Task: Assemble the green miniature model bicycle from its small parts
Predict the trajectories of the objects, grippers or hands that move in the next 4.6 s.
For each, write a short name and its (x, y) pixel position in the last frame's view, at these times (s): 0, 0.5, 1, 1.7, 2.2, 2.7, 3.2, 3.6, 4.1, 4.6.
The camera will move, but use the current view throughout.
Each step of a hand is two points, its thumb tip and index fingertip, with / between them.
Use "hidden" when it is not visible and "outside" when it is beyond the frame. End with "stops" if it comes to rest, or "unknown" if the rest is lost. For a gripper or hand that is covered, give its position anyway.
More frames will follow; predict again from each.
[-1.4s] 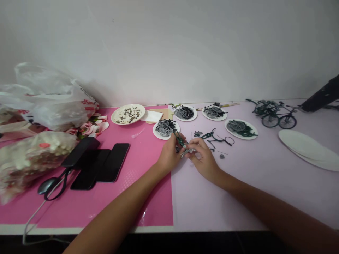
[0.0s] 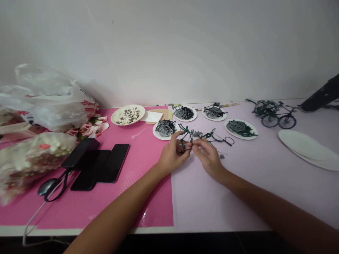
green model bicycle frame: (186, 138) (186, 138) (184, 136) (174, 137) stops
left hand: (189, 152)/(184, 133) (189, 151)/(185, 133) (189, 147)/(181, 132) (184, 138)/(182, 138) (185, 138)/(181, 146) (182, 136)/(181, 142) (184, 137)/(180, 143) stops
right hand: (193, 146)/(188, 146) (193, 145)/(188, 146) (210, 130)/(207, 132) (209, 135)/(206, 137) (209, 135)/(205, 135) (215, 134)/(207, 135) (200, 139)/(193, 135) (202, 136)/(197, 137) (209, 132)/(203, 132) (199, 140)/(194, 136)

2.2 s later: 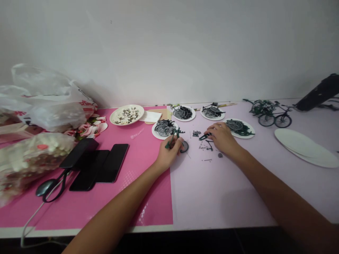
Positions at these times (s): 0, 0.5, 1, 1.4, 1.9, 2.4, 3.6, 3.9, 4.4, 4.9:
left hand: (184, 137)/(180, 145) (181, 135)/(180, 142) (183, 136)/(179, 142) (183, 136)/(176, 144) (183, 136)/(176, 144) (184, 136)/(177, 143) (182, 134)/(176, 133) stops
right hand: (208, 135)/(203, 135) (213, 133)/(205, 135) (199, 138)/(192, 135) (200, 136)/(195, 136) (207, 132)/(201, 132) (198, 140)/(193, 135) (199, 138)/(196, 138) (200, 138)/(196, 138) (196, 140)/(192, 136) (195, 143)/(188, 140)

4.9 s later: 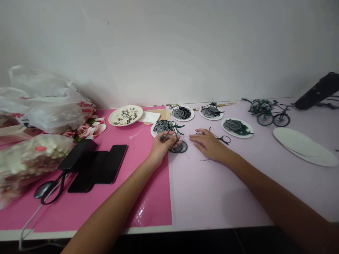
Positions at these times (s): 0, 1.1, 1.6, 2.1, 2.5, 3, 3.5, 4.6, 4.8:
right hand: (194, 143)/(187, 140) (203, 140)/(199, 140) (202, 139)/(199, 136) (198, 139)/(195, 140) (200, 138)/(198, 140) (200, 139)/(198, 141) (217, 126)/(215, 127) unknown

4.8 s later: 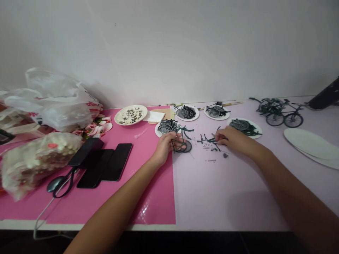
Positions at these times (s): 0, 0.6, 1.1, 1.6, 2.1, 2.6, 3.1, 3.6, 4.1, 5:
green model bicycle frame: (181, 136) (181, 136) (181, 135) (183, 136) (182, 138) (180, 136) (174, 134) (175, 135) (170, 133) (181, 137)
black spoked model wheel: (185, 147) (185, 147) (185, 147) (185, 147) (185, 147) (185, 147) (185, 147) (185, 146) (191, 136) (204, 135)
left hand: (178, 134)/(180, 136) (175, 131)/(180, 137) (174, 129)/(180, 137) (190, 140)/(183, 140) (192, 142)/(181, 145) (190, 140)/(177, 144) (184, 136)/(175, 142) (186, 137)/(175, 143) (179, 132)/(172, 139) (190, 141)/(179, 146)
right hand: (217, 142)/(216, 142) (212, 139)/(211, 140) (213, 138)/(210, 139) (222, 139)/(221, 138) (223, 138)/(222, 139) (212, 135)/(213, 137) (186, 160)/(181, 149) (189, 154)/(188, 150) (196, 139)/(194, 138) (206, 129)/(213, 127)

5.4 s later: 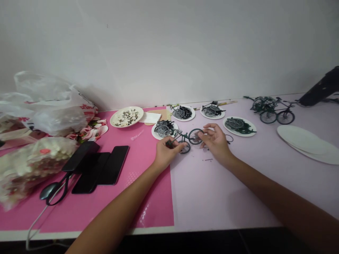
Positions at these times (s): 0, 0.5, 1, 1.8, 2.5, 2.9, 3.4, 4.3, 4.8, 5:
green model bicycle frame: (179, 138) (179, 138) (180, 137) (177, 140) (168, 135) (168, 135) (168, 135) (169, 136) (182, 146) (185, 143)
black spoked model wheel: (196, 136) (193, 139) (194, 138) (192, 140) (180, 132) (181, 132) (180, 132) (182, 134) (196, 149) (197, 147)
left hand: (189, 143)/(178, 147) (189, 142)/(178, 148) (189, 144)/(181, 139) (192, 144)/(187, 146) (180, 136)/(174, 139) (180, 136)/(176, 139) (180, 136)/(174, 140) (181, 137)/(175, 141) (194, 152)/(185, 152) (186, 152)/(179, 150)
right hand: (199, 132)/(205, 129) (193, 139)/(197, 133) (195, 138)/(198, 132) (195, 137)/(196, 134) (193, 146)/(190, 146) (195, 143)/(190, 141) (195, 144)/(194, 145) (190, 155)/(195, 155) (190, 147)/(191, 149) (193, 143)/(193, 146)

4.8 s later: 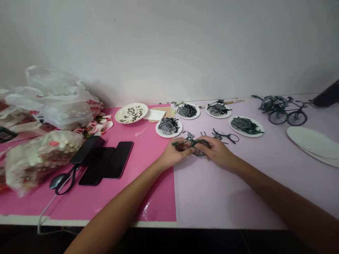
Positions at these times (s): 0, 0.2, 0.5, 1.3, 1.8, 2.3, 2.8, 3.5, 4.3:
green model bicycle frame: (185, 143) (189, 140) (189, 139) (189, 140) (187, 143) (185, 143) (176, 137) stops
black spoked model wheel: (201, 147) (202, 144) (204, 143) (203, 144) (201, 147) (200, 147) (188, 136) stops
left hand: (199, 150)/(189, 150) (191, 149)/(183, 147) unknown
right hand: (195, 145)/(194, 147) (197, 141)/(197, 144) (198, 139)/(198, 142) (197, 140)/(198, 142) (195, 144)/(195, 142) (196, 142)/(196, 140) unknown

